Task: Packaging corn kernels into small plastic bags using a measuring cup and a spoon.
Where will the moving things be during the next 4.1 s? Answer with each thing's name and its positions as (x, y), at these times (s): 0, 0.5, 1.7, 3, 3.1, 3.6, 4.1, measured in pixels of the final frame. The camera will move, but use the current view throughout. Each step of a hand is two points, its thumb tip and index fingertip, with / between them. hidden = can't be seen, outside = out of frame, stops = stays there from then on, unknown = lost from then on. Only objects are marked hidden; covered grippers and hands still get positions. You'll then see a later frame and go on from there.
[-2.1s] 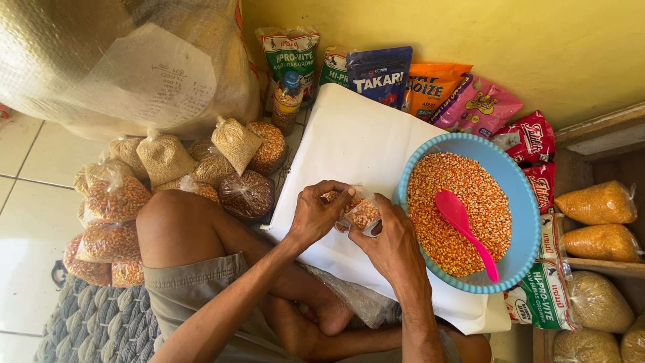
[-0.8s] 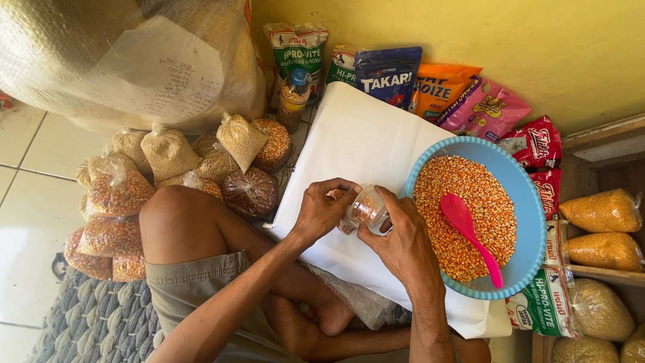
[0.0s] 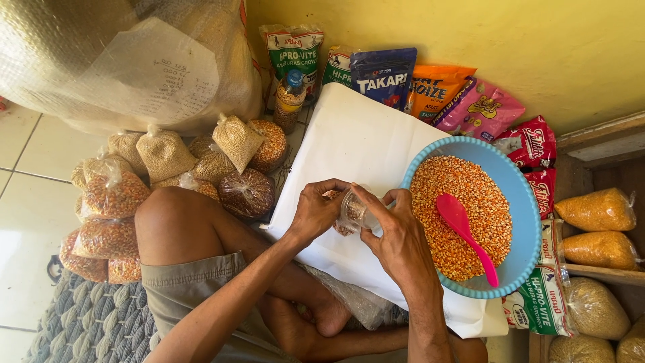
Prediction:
small clear plastic measuring cup: (359, 211) (358, 211) (454, 236) stops
small clear plastic bag of corn kernels: (341, 219) (340, 219) (366, 215) (371, 225) (374, 228) (371, 231) (363, 223)
left hand: (351, 194)/(357, 191) (349, 193)/(356, 190) (363, 195)/(374, 185) (373, 236)/(368, 235) (374, 234)/(375, 236) (368, 227)/(369, 229) (369, 223)/(367, 238)
right hand: (367, 231)/(353, 187) (370, 228)/(357, 187) (418, 237)/(416, 214) (381, 195)/(408, 224) (394, 191)/(417, 224) (375, 226)/(390, 218) (421, 191)/(427, 182)

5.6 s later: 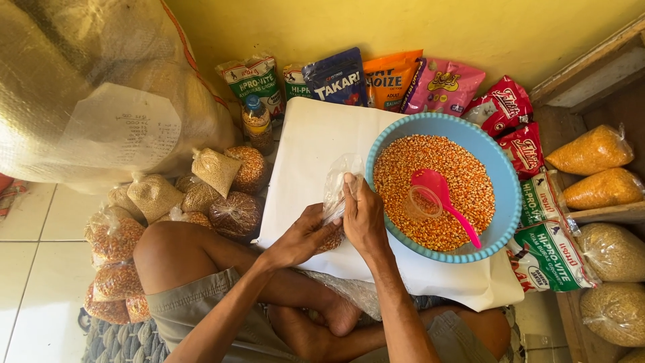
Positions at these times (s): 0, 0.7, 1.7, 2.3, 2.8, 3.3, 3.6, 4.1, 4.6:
small clear plastic bag of corn kernels: (335, 217) (334, 224) (333, 220) (307, 238) (311, 224) (324, 218) (327, 221) (329, 224) (324, 220)
left hand: (335, 226)/(344, 221) (326, 198)/(352, 201) (322, 200)/(336, 214) (315, 216)/(327, 215) (320, 206)/(325, 219) (328, 203)/(329, 212) (330, 205)/(330, 209) (332, 209)/(333, 213) (329, 205)/(333, 204)
right hand: (348, 179)/(344, 195) (326, 253)/(356, 227) (363, 231)/(336, 215) (342, 219)/(312, 187) (352, 195)/(349, 216) (344, 215)/(333, 190) (351, 217)/(337, 194) (354, 207)/(345, 203) (337, 212)/(337, 206)

